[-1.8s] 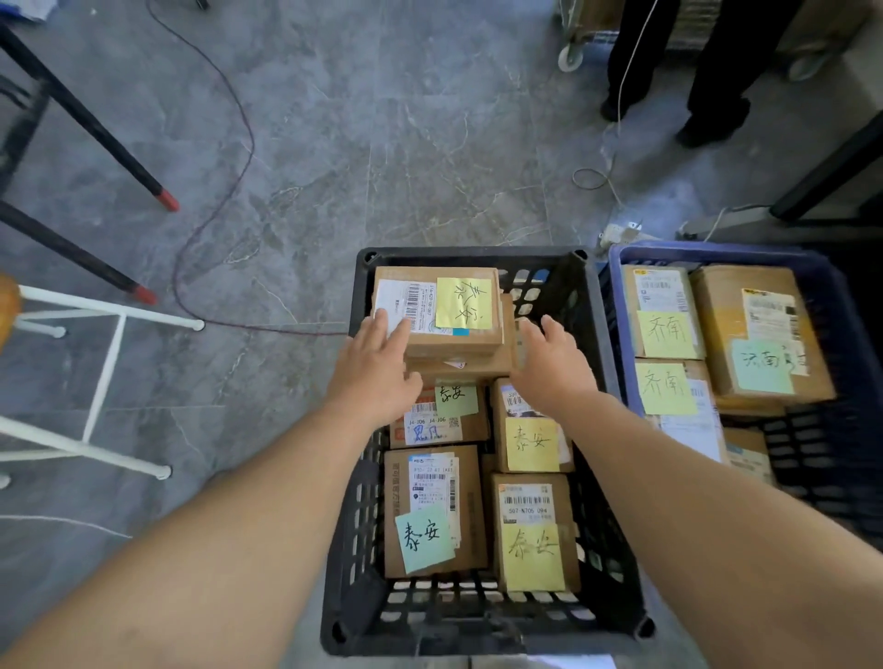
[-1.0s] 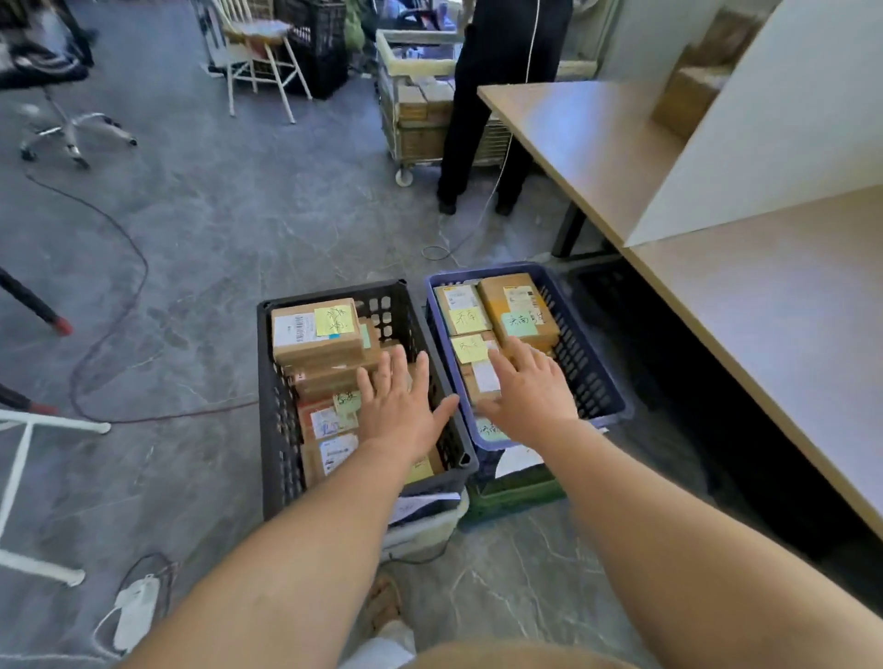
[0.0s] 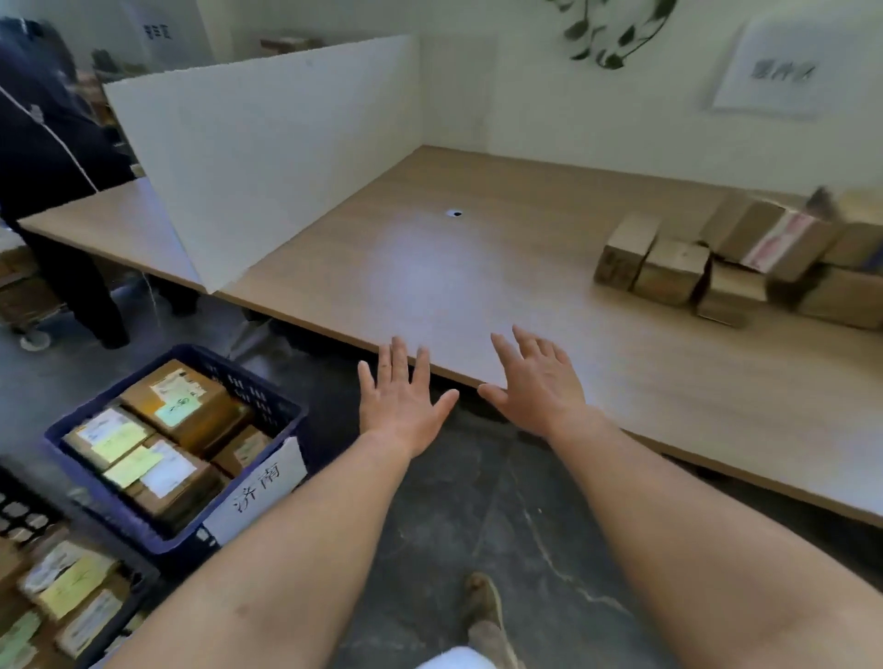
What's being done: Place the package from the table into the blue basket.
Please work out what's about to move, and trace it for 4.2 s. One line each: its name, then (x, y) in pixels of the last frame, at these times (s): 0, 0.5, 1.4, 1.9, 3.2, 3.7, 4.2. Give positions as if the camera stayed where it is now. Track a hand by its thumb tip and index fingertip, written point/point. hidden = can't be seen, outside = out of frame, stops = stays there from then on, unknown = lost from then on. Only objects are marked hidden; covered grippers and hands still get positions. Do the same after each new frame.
cardboard box with red-and-white tape: (770, 236) (770, 236) (770, 236) (772, 230) (625, 262) (469, 340) (345, 399)
left hand: (453, 383)/(419, 337) (590, 312)/(569, 276) (745, 220)/(722, 195) (771, 194)/(750, 200) (629, 217)/(605, 237) (425, 280)/(412, 312) (313, 416)/(243, 388)
right hand: (479, 379)/(495, 323) (600, 309)/(622, 272) (798, 252)/(828, 241) (830, 222)/(829, 240) (668, 224)/(673, 227) (501, 260)/(509, 291) (367, 357)/(349, 309)

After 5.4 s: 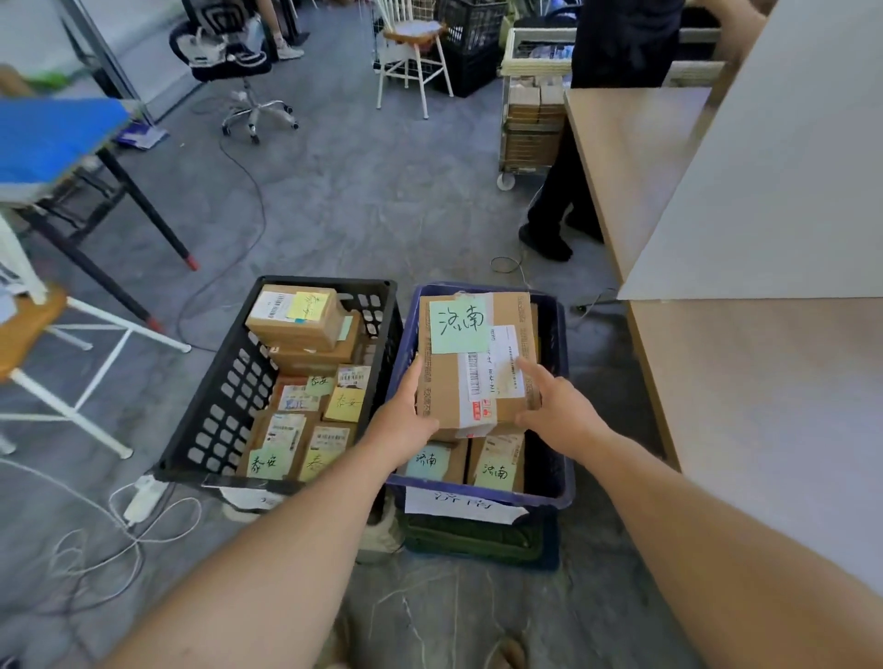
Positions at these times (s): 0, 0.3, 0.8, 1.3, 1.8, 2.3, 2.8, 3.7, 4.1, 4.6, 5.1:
cardboard box with red-and-white tape: (477, 363) (397, 357) (253, 384) (267, 385) (276, 382) (255, 383) (369, 374) (505, 422) stops
left hand: (436, 422)/(418, 349) (355, 419)/(338, 350) (207, 434)/(203, 371) (230, 411)/(231, 372) (230, 415)/(235, 381) (214, 427)/(211, 383) (327, 422)/(316, 365) (474, 458)/(467, 414) (483, 459)/(477, 413) (488, 433)/(490, 382) (624, 506)/(647, 421)
right hand: (517, 414)/(518, 351) (439, 407)/(437, 346) (287, 427)/(289, 376) (292, 418)/(298, 384) (291, 415)/(298, 385) (280, 414)/(285, 379) (397, 418)/(402, 377) (537, 458)/(538, 424) (540, 457)/(537, 439) (543, 459)/(553, 430) (660, 533)/(729, 495)

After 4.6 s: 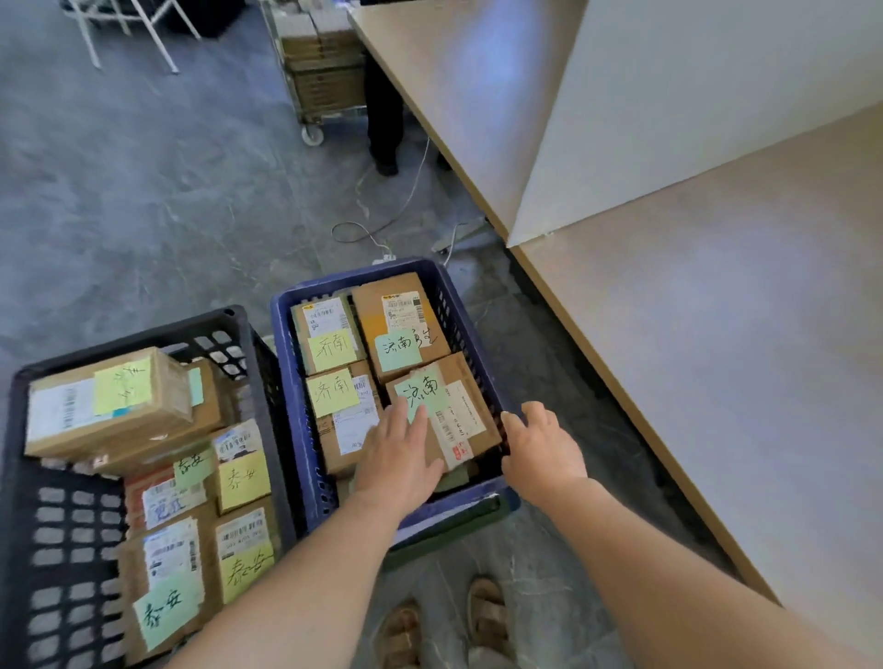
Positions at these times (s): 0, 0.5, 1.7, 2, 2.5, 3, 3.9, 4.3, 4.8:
left hand: (443, 450)/(419, 390) (636, 485)/(624, 387) outside unknown
right hand: (510, 450)/(504, 412) (681, 499)/(719, 430) unknown

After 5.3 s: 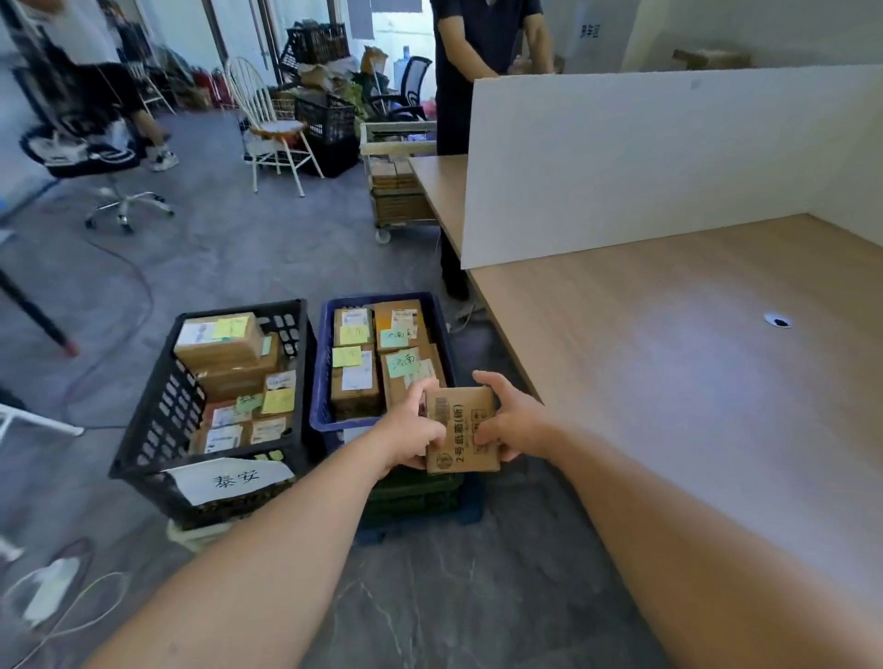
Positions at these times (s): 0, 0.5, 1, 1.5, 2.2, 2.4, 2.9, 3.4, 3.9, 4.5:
long narrow cardboard box with green note: (461, 429) (376, 381) (353, 356) (334, 357) (385, 339) (397, 325) (423, 335) (419, 322) stops
left hand: (441, 439)/(442, 379) (346, 403)/(341, 386) (330, 390)/(321, 360) (327, 373)/(319, 355) (371, 353)/(364, 325) (385, 343)/(380, 315) (413, 347)/(404, 320) (381, 358)/(369, 338) (348, 393)/(342, 378) (344, 396)/(338, 376)
right hand: (476, 434)/(472, 371) (379, 399)/(382, 380) (368, 380)/(361, 357) (364, 364)/(352, 350) (403, 346)/(396, 330) (415, 336)/(410, 318) (439, 340)/(434, 325) (408, 337)/(408, 327) (366, 385)/(365, 374) (364, 396)/(362, 384)

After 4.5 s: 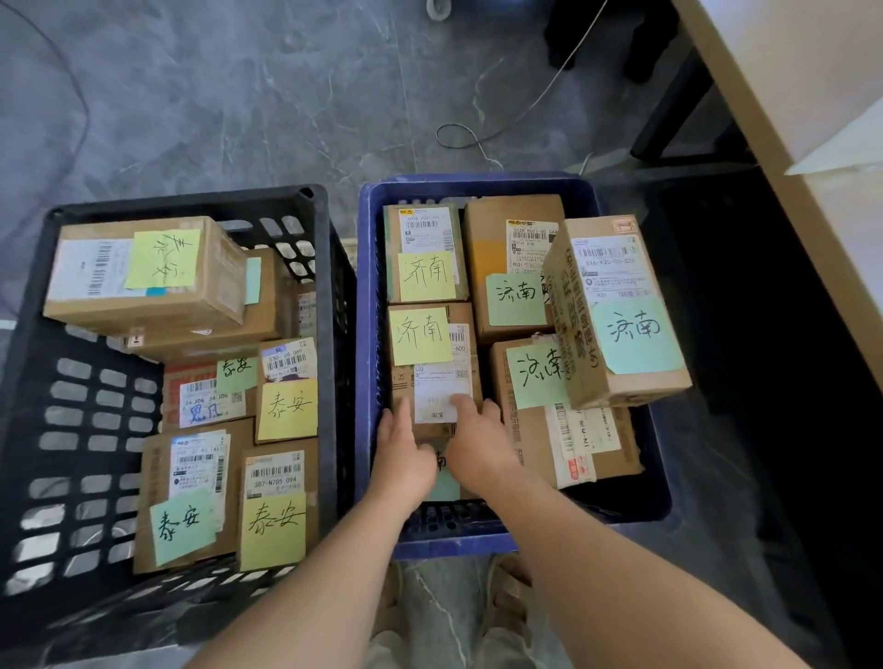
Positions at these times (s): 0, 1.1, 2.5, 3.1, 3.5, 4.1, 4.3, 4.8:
long narrow cardboard box with green note: (617, 310) (617, 310) (501, 382) (428, 393) stops
cardboard box with yellow note and white label: (435, 370) (432, 238) (420, 232) stops
left hand: (423, 441)/(406, 384) (408, 284)/(388, 238) (497, 456)/(474, 379) (409, 450)/(400, 393) (395, 441)/(397, 401) (526, 469)/(509, 407) (538, 479)/(516, 418) (537, 502)/(528, 428)
right hand: (462, 443)/(452, 399) (475, 296)/(461, 281) (541, 434)/(528, 358) (454, 433)/(444, 382) (450, 438)/(436, 381) (598, 455)/(595, 394) (589, 459)/(586, 400) (603, 463)/(596, 402)

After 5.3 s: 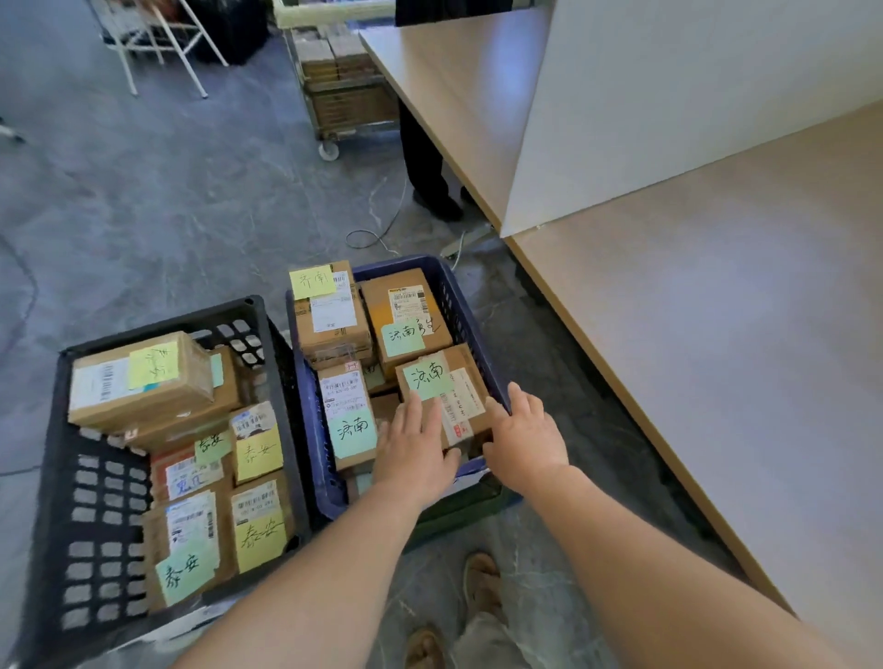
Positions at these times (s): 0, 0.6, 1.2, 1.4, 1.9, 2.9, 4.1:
left hand: (457, 443)/(432, 387) (708, 562)/(678, 452) outside unknown
right hand: (487, 436)/(485, 388) (745, 583)/(785, 491) outside unknown

